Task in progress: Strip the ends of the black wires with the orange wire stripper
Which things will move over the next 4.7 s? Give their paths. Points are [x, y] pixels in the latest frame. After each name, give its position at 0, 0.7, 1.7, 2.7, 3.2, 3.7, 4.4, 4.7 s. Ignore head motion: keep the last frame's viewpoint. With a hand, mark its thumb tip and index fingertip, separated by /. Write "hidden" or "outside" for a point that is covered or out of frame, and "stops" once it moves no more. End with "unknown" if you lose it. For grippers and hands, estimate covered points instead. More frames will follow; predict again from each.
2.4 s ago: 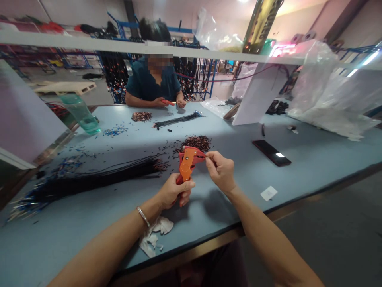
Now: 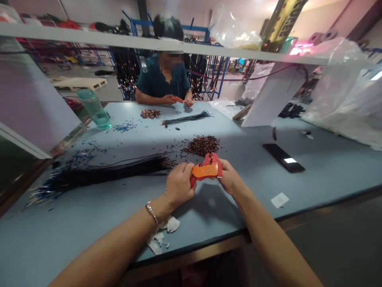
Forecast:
orange wire stripper: [204, 171] [204, 171] [203, 171] [172, 157] [195, 168] stops
short black wire: hidden hidden hidden [210, 160] [214, 154] [216, 156] stops
left hand: [193, 179]/[194, 168] [193, 180]/[195, 170] [192, 179]/[192, 178] [186, 164]/[185, 162] [202, 189]/[204, 183] stops
right hand: [208, 172]/[209, 172] [205, 173]/[206, 173] [208, 175]/[209, 175] [211, 161]/[209, 164] [216, 157]/[213, 157] [217, 157]/[213, 158] [218, 158]/[214, 160] [219, 158]/[216, 161]

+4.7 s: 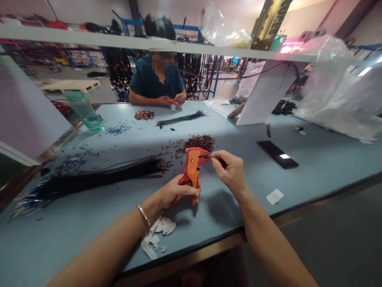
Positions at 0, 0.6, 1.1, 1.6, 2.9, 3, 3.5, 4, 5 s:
orange wire stripper: [192, 170] [192, 170] [192, 170] [192, 169] [191, 168] [190, 168] [178, 160] [179, 160] [200, 173]
left hand: [198, 191]/[200, 187] [197, 191]/[200, 186] [199, 191]/[199, 187] [199, 191]/[197, 189] [202, 186]/[193, 189] [201, 185]/[192, 188] [191, 172]/[188, 172] [194, 175]/[190, 172] [189, 182]/[191, 170]
right hand: [213, 158]/[210, 162] [214, 159]/[210, 162] [213, 160]/[209, 162] [214, 159]/[209, 162] [212, 160]/[208, 162] [212, 160]/[207, 162] [215, 156]/[211, 158] [209, 159]/[206, 160] [200, 171]/[202, 172]

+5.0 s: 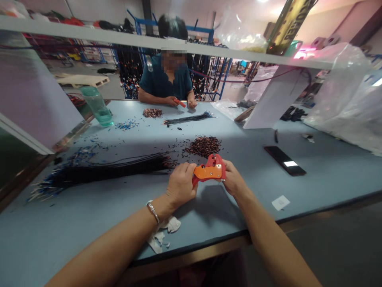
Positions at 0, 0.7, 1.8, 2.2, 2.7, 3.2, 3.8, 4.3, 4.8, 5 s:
orange wire stripper: [207, 172] [206, 172] [205, 173] [195, 162] [193, 163] [199, 168] stops
short black wire: hidden hidden hidden [208, 165] [213, 158] [217, 156] stops
left hand: [195, 181]/[197, 169] [195, 180]/[197, 170] [194, 181]/[194, 178] [194, 174]/[192, 171] [198, 178]/[200, 174] [203, 189]/[205, 185] stops
right hand: [208, 170]/[210, 172] [211, 174]/[206, 173] [206, 174]/[207, 177] [208, 166]/[210, 170] [213, 161]/[212, 162] [218, 158]/[215, 160] stops

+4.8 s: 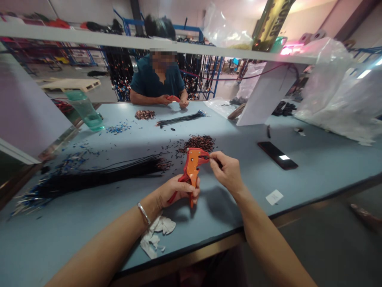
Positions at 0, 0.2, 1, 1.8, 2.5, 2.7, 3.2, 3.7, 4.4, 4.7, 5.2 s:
orange wire stripper: [192, 169] [192, 169] [190, 169] [191, 169] [180, 161] [181, 160] [196, 168] [201, 173] stops
left hand: [195, 190]/[198, 186] [196, 190]/[198, 186] [199, 191]/[192, 189] [202, 190]/[194, 189] [193, 174]/[189, 173] [194, 175]/[191, 171] [195, 182]/[194, 172] [192, 183]/[194, 172] [191, 183]/[194, 173] [190, 183]/[193, 175] [190, 182]/[190, 180]
right hand: [211, 159]/[208, 161] [211, 159]/[208, 162] [212, 160]/[208, 162] [212, 160]/[209, 163] [214, 157]/[210, 158] [210, 158]/[207, 160] [204, 163]/[205, 167] [203, 170]/[206, 174] [207, 176]/[205, 178] [207, 177]/[203, 177] [202, 177]/[202, 178]

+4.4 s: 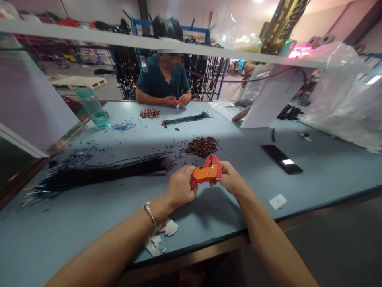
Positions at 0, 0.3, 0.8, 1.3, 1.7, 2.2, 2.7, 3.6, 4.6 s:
orange wire stripper: [204, 173] [204, 173] [204, 174] [202, 173] [196, 166] [192, 165] [195, 167] stops
short black wire: hidden hidden hidden hidden [208, 164] [213, 158] stops
left hand: [194, 183]/[198, 173] [193, 183]/[197, 175] [194, 182]/[193, 180] [193, 181]/[193, 180] [196, 176]/[191, 175] [195, 179]/[202, 178] [197, 188]/[204, 185] stops
right hand: [211, 176]/[209, 178] [211, 177]/[207, 177] [207, 177]/[206, 178] [203, 177]/[206, 179] [204, 169]/[206, 173] [212, 159]/[212, 162] [216, 160]/[211, 160] stops

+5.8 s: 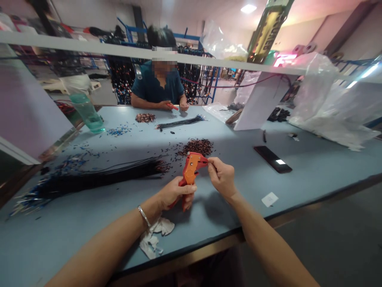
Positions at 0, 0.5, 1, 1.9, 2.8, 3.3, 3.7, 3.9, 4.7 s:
orange wire stripper: [190, 172] [181, 164] [173, 160] [200, 175] stops
left hand: [198, 189]/[190, 191] [192, 179]/[186, 182] [188, 173]/[184, 169] [188, 184]/[190, 174] [189, 183]/[190, 175] [189, 184]/[190, 175] [189, 184]/[190, 175] [189, 184]/[190, 176] [189, 184]/[188, 184]
right hand: [210, 164]/[205, 165] [212, 160]/[208, 162] [207, 162]/[204, 162] [199, 173]/[200, 172] [199, 177]/[201, 178] [199, 178]/[202, 180] [198, 180]/[199, 177] [198, 180]/[200, 179] [199, 180]/[202, 183]

